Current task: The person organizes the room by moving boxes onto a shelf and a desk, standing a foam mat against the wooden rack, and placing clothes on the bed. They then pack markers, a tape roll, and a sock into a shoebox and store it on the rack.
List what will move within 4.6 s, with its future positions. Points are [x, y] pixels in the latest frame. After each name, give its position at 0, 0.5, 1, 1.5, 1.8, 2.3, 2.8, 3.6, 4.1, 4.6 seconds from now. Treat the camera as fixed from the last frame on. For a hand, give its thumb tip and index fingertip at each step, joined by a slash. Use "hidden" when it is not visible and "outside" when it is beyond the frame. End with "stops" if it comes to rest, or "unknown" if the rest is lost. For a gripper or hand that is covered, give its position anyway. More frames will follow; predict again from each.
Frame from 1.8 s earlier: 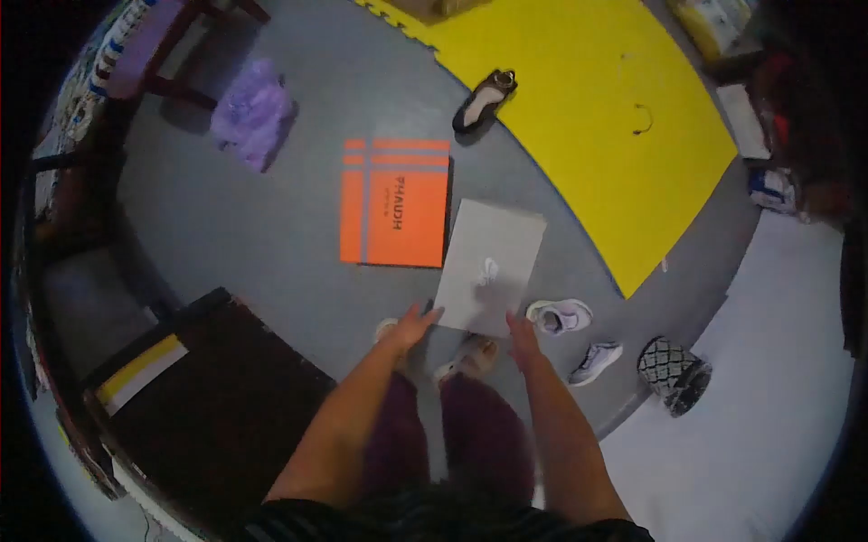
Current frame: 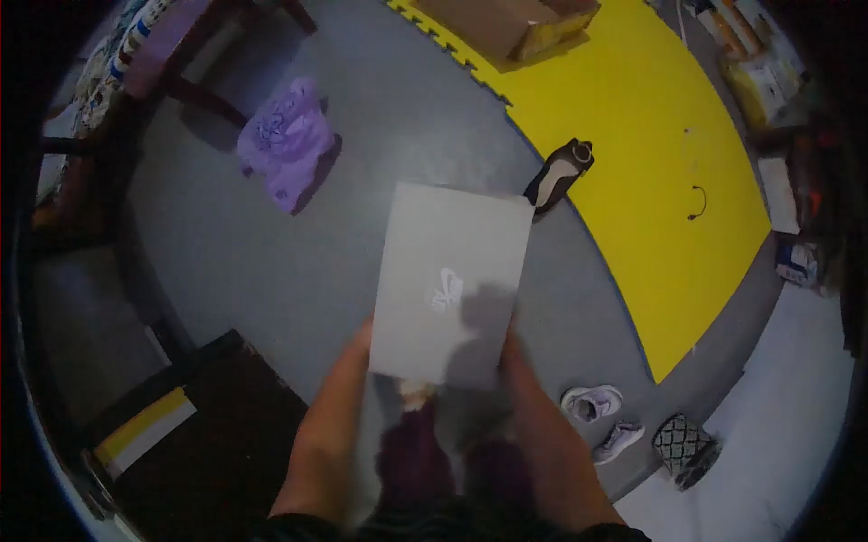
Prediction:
gray Nike shoebox: [449, 285] [492, 385] hidden hidden hidden hidden hidden hidden hidden hidden
right hand: [510, 299]/[488, 295] [614, 432]/[566, 409] unknown

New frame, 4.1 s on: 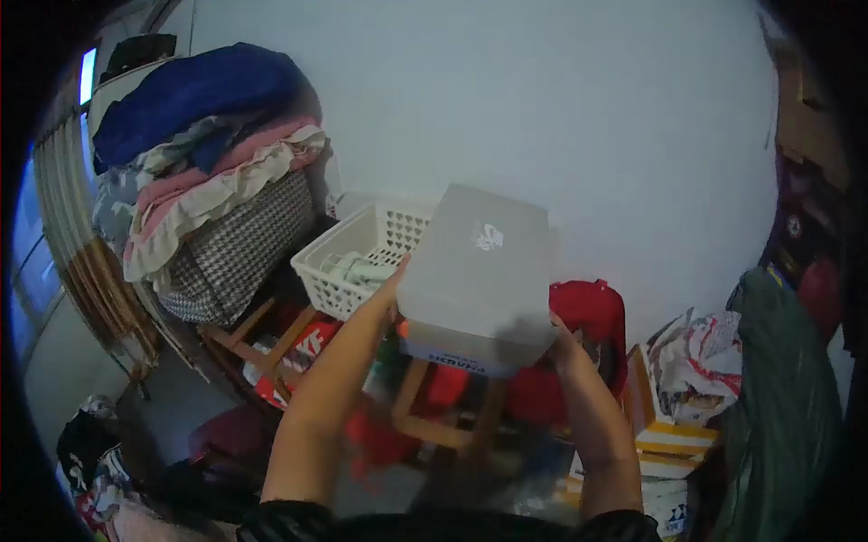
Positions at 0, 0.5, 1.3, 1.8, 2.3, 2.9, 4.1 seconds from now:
gray Nike shoebox: [477, 271] [485, 246] [466, 258] [466, 258] [466, 258] hidden hidden
orange shoebox: [454, 358] [465, 324] [451, 308] [451, 308] [451, 308] hidden hidden
wooden chair with red seat: [224, 454] [224, 454] [224, 454] [224, 454] [218, 462] [211, 438] [173, 528]
left hand: [426, 263]/[441, 268] [413, 290]/[407, 278] [409, 346]/[407, 318] [178, 461]/[171, 443] [162, 488]/[148, 465] [174, 441]/[163, 434] outside
right hand: [542, 291]/[503, 296] [540, 323]/[533, 311] [511, 328]/[527, 316] [237, 449]/[240, 432] [205, 457]/[192, 434] [215, 387]/[205, 371] outside

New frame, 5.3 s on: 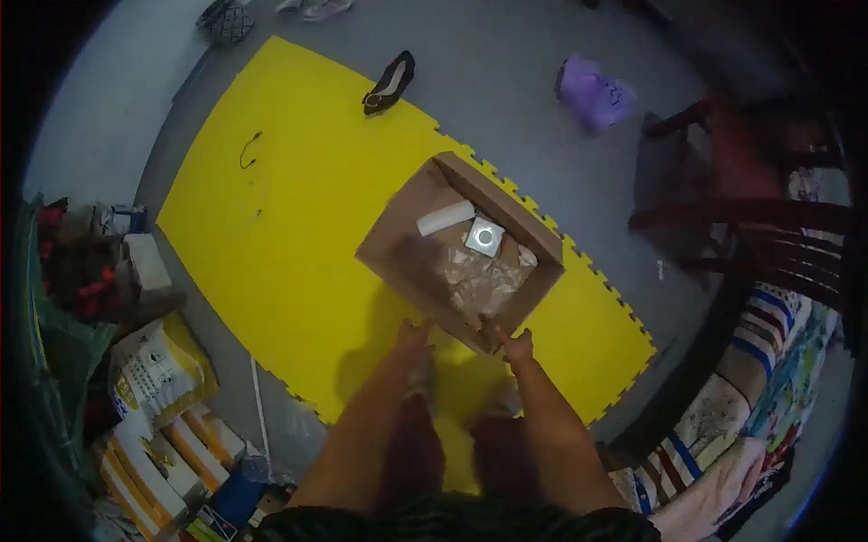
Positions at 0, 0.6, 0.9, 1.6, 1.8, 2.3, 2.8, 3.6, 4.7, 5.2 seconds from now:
open cardboard box: [461, 251] [472, 248] [496, 77] hidden hidden hidden hidden hidden hidden hidden
left hand: [432, 316]/[412, 316] [429, 338]/[430, 334] [349, 306]/[367, 258] unknown
right hand: [502, 330]/[522, 328] [531, 387]/[536, 378] [658, 349]/[665, 319] unknown

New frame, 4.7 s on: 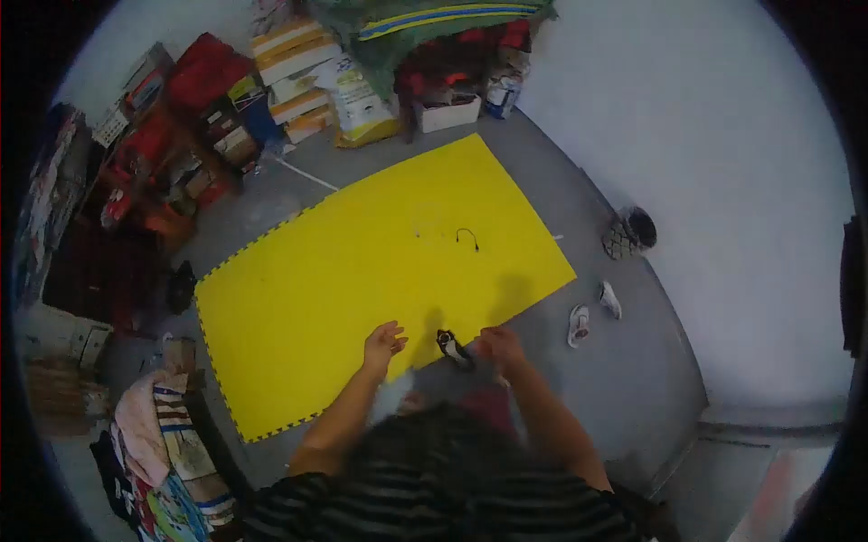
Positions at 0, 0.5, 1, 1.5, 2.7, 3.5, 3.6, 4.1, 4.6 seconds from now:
black and white cables: [461, 237] [461, 237] [461, 237] [461, 237] [414, 248] [401, 277] [383, 285] [371, 315] [358, 346]
black flat shoe: [454, 350] [454, 350] [454, 350] [454, 350] [454, 350] [454, 350] [454, 350] [436, 365] [460, 371]
left hand: [393, 334]/[395, 323] [448, 302]/[447, 296] [417, 302]/[414, 289] [421, 308]/[419, 294] [421, 305]/[410, 285] [399, 287]/[401, 282] [379, 293]/[380, 292] [370, 321]/[374, 327] [352, 348]/[359, 350]
right hand: [482, 333]/[481, 332] [516, 293]/[513, 289] [473, 290]/[472, 286] [466, 280]/[470, 278] [426, 257]/[426, 253] [410, 274]/[409, 271] [404, 284]/[404, 279] [424, 352]/[422, 351] [438, 356]/[441, 359]

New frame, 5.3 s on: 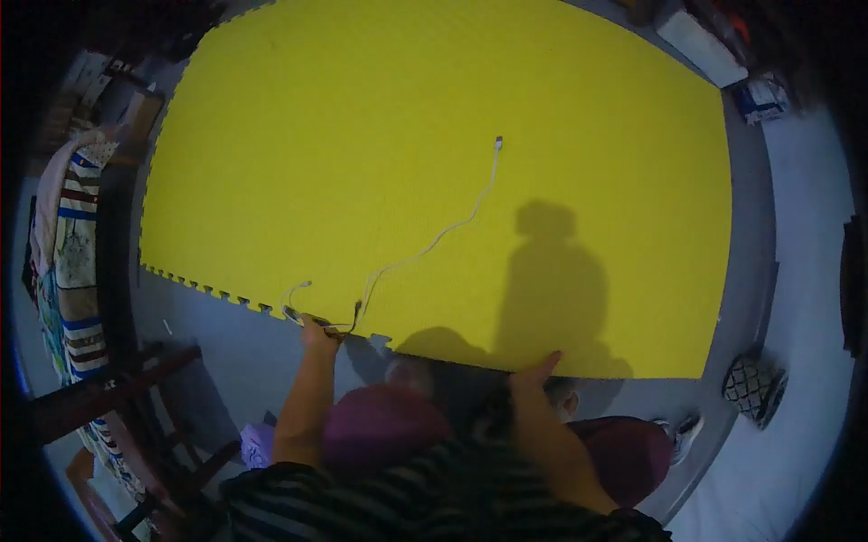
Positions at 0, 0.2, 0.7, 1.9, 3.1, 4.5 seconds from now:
yellow and blue foam mat: [437, 176] [440, 161] [490, 157] hidden hidden hidden
black and white cables: [332, 320] [331, 307] [345, 304] hidden hidden hidden
left hand: [303, 310]/[320, 302] [300, 293]/[319, 279] [322, 289]/[333, 282] unknown
right hand: [556, 350]/[539, 330] [583, 323]/[568, 304] [614, 333]/[600, 315] unknown

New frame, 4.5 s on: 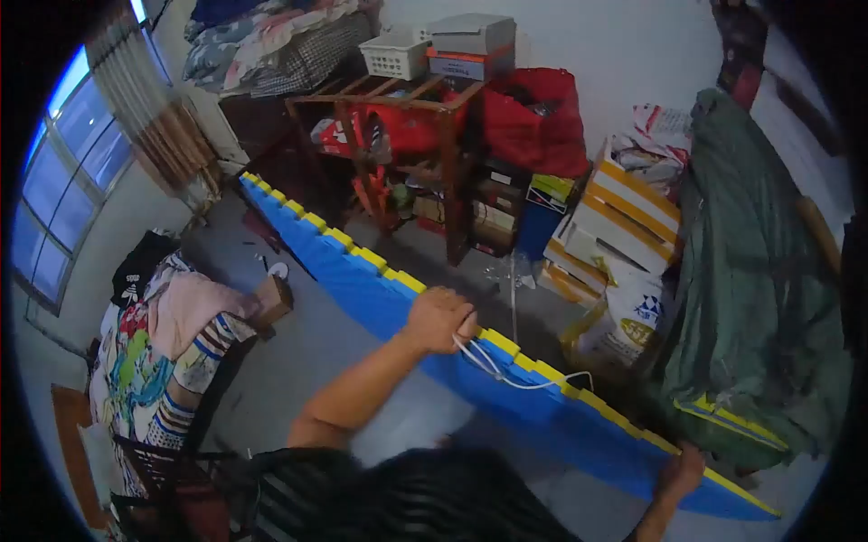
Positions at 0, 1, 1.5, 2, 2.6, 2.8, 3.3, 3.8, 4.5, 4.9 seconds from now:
yellow and blue foam mat: [475, 379] [485, 295] [464, 257] [458, 249] [370, 189] stops
black and white cables: [486, 362] [455, 196] [395, 149] [394, 135] [335, 97] [326, 78] [366, 60] outside [391, 32] [386, 46]
left hand: [471, 318]/[468, 312] [440, 159]/[430, 166] [386, 121]/[380, 130] [387, 108]/[391, 109] [336, 75]/[348, 79] [331, 64]/[338, 66] [370, 67]/[371, 72] [354, 37]/[358, 39] [384, 26]/[385, 30] [382, 45]/[380, 44]
right hand: [671, 455]/[681, 446] [671, 354]/[666, 368] [537, 199]/[543, 211] [473, 161]/[487, 143] [347, 104]/[363, 76] [346, 80]/[349, 89] [365, 39]/[362, 47] outside [388, 28]/[394, 32] [387, 44]/[392, 48]

